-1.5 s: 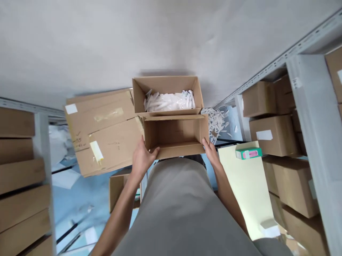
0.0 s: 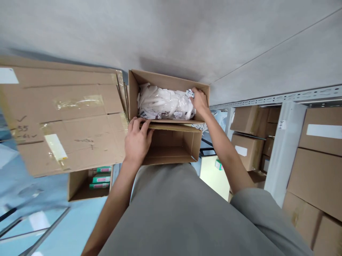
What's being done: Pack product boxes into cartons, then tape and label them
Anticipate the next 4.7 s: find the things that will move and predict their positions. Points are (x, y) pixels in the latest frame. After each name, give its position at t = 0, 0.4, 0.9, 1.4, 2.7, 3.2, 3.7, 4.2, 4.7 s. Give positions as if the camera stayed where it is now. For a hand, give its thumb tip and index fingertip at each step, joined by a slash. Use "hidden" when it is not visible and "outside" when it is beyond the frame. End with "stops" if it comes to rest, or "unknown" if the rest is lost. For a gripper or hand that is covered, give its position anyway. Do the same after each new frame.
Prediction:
small brown shipping carton: (170, 144) (170, 144) (170, 144) (170, 144) (184, 162) (237, 210) (245, 222) (248, 223) (248, 223)
crumpled printed paper with a white tail: (190, 94) (198, 134) (170, 139) (170, 139) (179, 163) (226, 203) (233, 210) stops
small crumpled white paper wad: hidden hidden hidden (163, 110) (171, 154) (225, 194) (234, 200) (233, 195) (233, 195)
left hand: (151, 129)/(153, 119) (153, 129)/(154, 120) (152, 131)/(154, 121) (151, 131)/(154, 120) (151, 155)/(143, 153) (224, 188)/(220, 185) (237, 194)/(234, 190) unknown
right hand: (190, 96)/(190, 91) (196, 133)/(197, 120) (182, 142)/(181, 135) (166, 111)/(163, 111) (204, 166)/(202, 166) (230, 217)/(228, 217) (232, 227)/(229, 228) (240, 238)/(235, 236) (235, 226)/(235, 224)

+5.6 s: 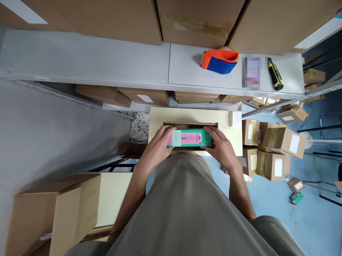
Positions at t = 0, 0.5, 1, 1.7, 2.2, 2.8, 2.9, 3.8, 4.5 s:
small brown shipping carton: (190, 134) (190, 134) (191, 137) (90, 221) (74, 246) (79, 237) stops
green and pink product box: (190, 139) (193, 135) (193, 135) (102, 212) (83, 230) (85, 226) stops
small crumpled white paper wad: (176, 135) (176, 135) (176, 135) (92, 232) outside hidden hidden hidden hidden
crumpled printed paper strip: hidden hidden hidden hidden hidden hidden (63, 235) (47, 252) (48, 253)
left hand: (169, 145)/(176, 128) (166, 143)/(160, 134) (162, 143)/(163, 142) outside outside outside outside outside outside
right hand: (204, 145)/(202, 127) (218, 138)/(223, 136) (218, 140)/(217, 142) (116, 188)/(122, 185) (74, 218)/(85, 212) (54, 234)/(54, 235) (67, 230)/(66, 235) (52, 249)/(53, 245) (76, 205)/(76, 203)

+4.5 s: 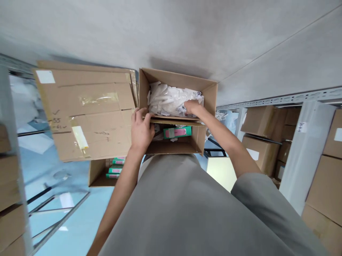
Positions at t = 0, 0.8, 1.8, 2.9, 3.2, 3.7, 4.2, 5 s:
small brown shipping carton: (176, 137) (176, 137) (211, 169) (226, 199) (225, 199) (222, 191) (222, 190) (219, 185)
green and pink product box: (177, 132) (177, 132) (214, 172) (228, 203) (228, 203) hidden hidden hidden
crumpled printed paper strip: (180, 130) (179, 130) (225, 176) (236, 211) hidden hidden hidden hidden
crumpled white paper wad: (184, 108) (164, 145) (204, 172) (233, 204) hidden hidden hidden hidden
left hand: (151, 126)/(155, 115) (149, 126)/(147, 109) (199, 165)/(198, 159) (230, 201)/(240, 195) (228, 210)/(237, 203) (235, 197)/(240, 190) (240, 197)/(241, 193) (242, 197)/(239, 191)
right hand: (188, 114)/(187, 110) (182, 141)/(186, 133) (223, 194)/(222, 197) (245, 222)/(247, 223) (245, 223)/(240, 219) (233, 222)/(233, 218) (236, 223)/(236, 220) (232, 219)/(234, 215)

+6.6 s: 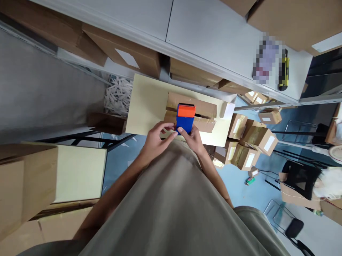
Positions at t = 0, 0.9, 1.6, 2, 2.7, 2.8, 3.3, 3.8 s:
orange and blue tape dispenser: (185, 118) (183, 132) (202, 116) (198, 114) (200, 113) (207, 115) (232, 122) (215, 120)
left hand: (176, 131)/(175, 126) (173, 120)/(171, 123) (156, 104)/(155, 108) (161, 104)/(160, 107) (171, 107)/(166, 102) (170, 107)/(164, 102) (168, 106)/(163, 102) (167, 106)/(161, 102)
right hand: (178, 127)/(179, 127) (180, 137)/(188, 139) (194, 121)/(207, 121) (190, 119)/(202, 121) (192, 118)/(202, 120) (201, 120)/(209, 122) (227, 126)/(235, 127) (210, 122)/(209, 122)

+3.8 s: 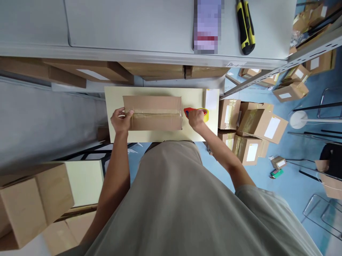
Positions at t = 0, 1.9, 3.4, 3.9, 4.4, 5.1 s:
small brown shipping carton: (153, 113) (153, 113) (153, 113) (153, 113) (153, 113) (133, 110)
orange and blue tape dispenser: (196, 114) (195, 120) (189, 138) (195, 130) (189, 119) (192, 124)
right hand: (188, 118)/(189, 117) (192, 125)/(195, 121) (189, 143)/(188, 140) (193, 137)/(195, 132) (188, 125)/(191, 119) (190, 130)/(192, 126)

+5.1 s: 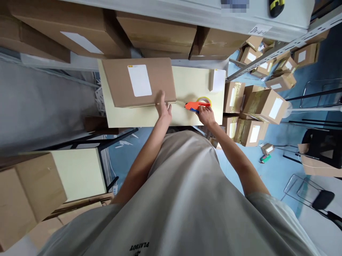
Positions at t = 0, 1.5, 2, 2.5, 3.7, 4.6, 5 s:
small brown shipping carton: (139, 82) hidden (147, 80) hidden (145, 86) (145, 85) (140, 82)
orange and blue tape dispenser: (198, 106) (172, 99) (170, 106) (169, 113) (179, 115) (183, 80) outside
right hand: (196, 112)/(197, 108) (177, 102)/(172, 98) unknown

